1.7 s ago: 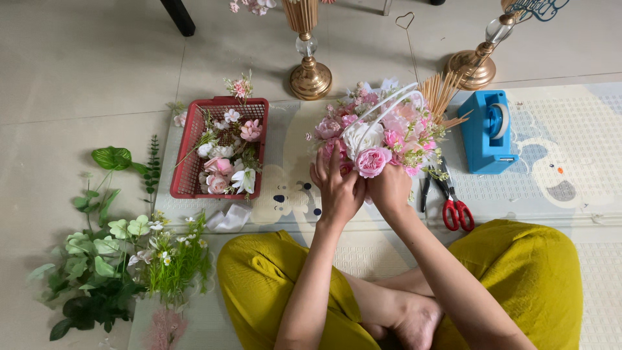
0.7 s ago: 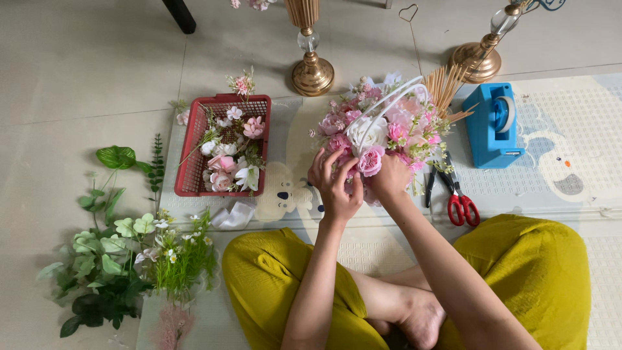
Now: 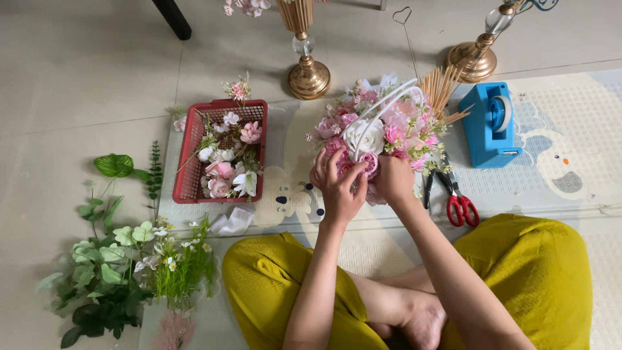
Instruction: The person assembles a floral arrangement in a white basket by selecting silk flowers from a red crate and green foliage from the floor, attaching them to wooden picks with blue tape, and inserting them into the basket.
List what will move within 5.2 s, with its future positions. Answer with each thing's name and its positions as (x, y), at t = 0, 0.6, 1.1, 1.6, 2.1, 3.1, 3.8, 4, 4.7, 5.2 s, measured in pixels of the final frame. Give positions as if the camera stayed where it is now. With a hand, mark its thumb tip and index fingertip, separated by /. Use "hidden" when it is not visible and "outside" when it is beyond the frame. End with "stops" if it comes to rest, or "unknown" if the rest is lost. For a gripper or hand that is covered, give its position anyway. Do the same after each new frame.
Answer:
left hand: (365, 174)/(366, 167) (364, 173)/(367, 165) (353, 171)/(353, 161) (368, 187)/(367, 183) (364, 187)/(363, 179) (370, 176)/(370, 171) (370, 177)/(369, 169) (370, 176)/(369, 168) (369, 176)/(370, 165) (370, 176)/(371, 172)
right hand: (378, 172)/(376, 173) (399, 169)/(402, 162) (420, 180)/(420, 165) (382, 192)/(378, 184) (373, 184)/(394, 170) (385, 168)/(385, 166) (400, 179)/(396, 174) (422, 190)/(420, 183) (404, 190)/(405, 184) (393, 175)/(397, 184)

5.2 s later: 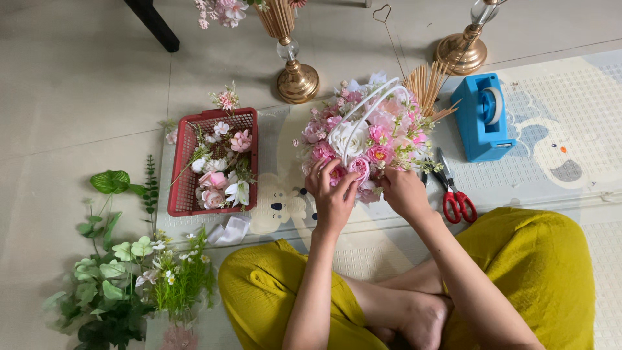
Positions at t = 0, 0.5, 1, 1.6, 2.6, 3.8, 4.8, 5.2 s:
left hand: (357, 180)/(357, 176) (351, 179)/(354, 173) (350, 180)/(354, 174) (354, 180)/(357, 174) (349, 177)/(341, 165) (357, 186)/(355, 183) (304, 194)/(303, 170) (343, 197)/(333, 191)
right hand: (384, 176)/(389, 185) (376, 176)/(377, 178) (373, 178)/(377, 181) (378, 178)/(377, 183) (365, 185)/(360, 174) (366, 187)/(368, 178) (372, 221)/(364, 205) (374, 222)/(365, 210)

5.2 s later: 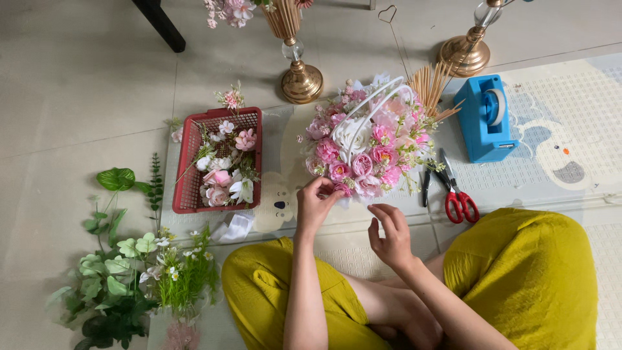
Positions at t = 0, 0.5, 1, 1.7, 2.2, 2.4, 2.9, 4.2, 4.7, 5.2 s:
left hand: (345, 194)/(336, 188) (342, 183)/(332, 183) (350, 183)/(339, 183) (344, 188)/(335, 181) (339, 173)/(322, 178) (327, 172)/(313, 177) (299, 169)/(285, 170) (278, 173)/(297, 169) (273, 179)/(298, 174) (231, 169)/(230, 161)
right hand: (377, 219)/(367, 207) (353, 202)/(359, 174) (354, 211)/(349, 208) (353, 215)/(341, 203) (343, 206)/(336, 196) (344, 204)/(341, 194) (350, 217)/(344, 203) (448, 152)/(418, 155) (454, 148)/(419, 152) (466, 158)/(444, 156)

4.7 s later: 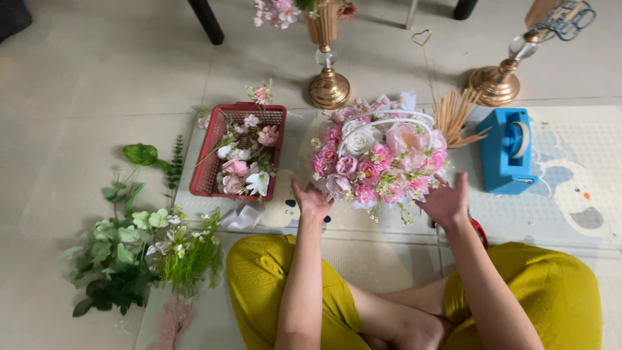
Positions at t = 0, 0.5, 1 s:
white silk lily: (258, 183) (260, 171) (263, 160)
left hand: (287, 174)/(311, 174) (249, 158)/(249, 150) (262, 173)/(260, 176)
right hand: (469, 172)/(433, 170) (480, 183)/(458, 178) (458, 183)/(449, 189)

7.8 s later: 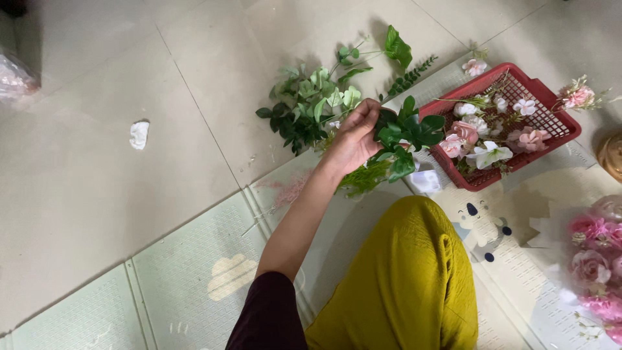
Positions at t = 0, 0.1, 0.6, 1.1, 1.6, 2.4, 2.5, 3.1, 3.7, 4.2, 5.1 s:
dark green leaf sprig: (408, 134) (423, 144) (567, 302) outside outside outside outside outside outside outside outside
left hand: (375, 112)/(379, 113) (391, 123)/(395, 124) (508, 253)/(528, 262) outside outside outside outside outside outside outside outside

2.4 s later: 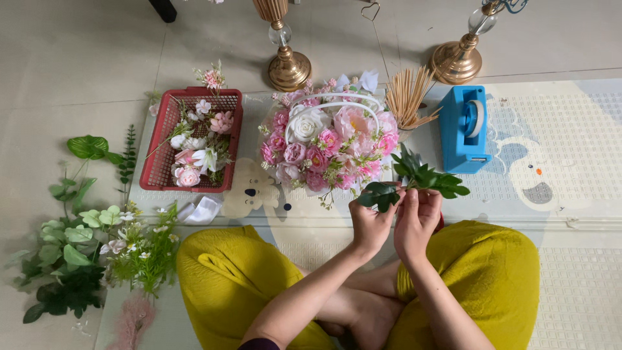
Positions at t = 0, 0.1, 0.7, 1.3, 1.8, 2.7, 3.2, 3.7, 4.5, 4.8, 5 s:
dark green leaf sprig: (413, 181) (404, 182) (382, 199) (380, 211) (397, 211) (389, 220) (389, 213) (434, 203) (477, 196) stops
left hand: (407, 191)/(399, 189) (403, 193)/(398, 187) (376, 209)/(369, 196) (354, 191)/(352, 196) (359, 194)/(369, 195) (376, 198)/(372, 210) (343, 191)/(375, 199) (377, 225)/(390, 201) (388, 206)/(377, 179) (382, 199)/(374, 178) (379, 197)/(372, 178)
right hand: (414, 191)/(416, 192) (409, 189)/(411, 188) (387, 204)/(392, 203) (379, 214)/(384, 216) (397, 205)/(404, 204) (384, 216)/(398, 208) (391, 209)/(395, 205) (418, 195)/(423, 187) (456, 187)/(458, 180) stops

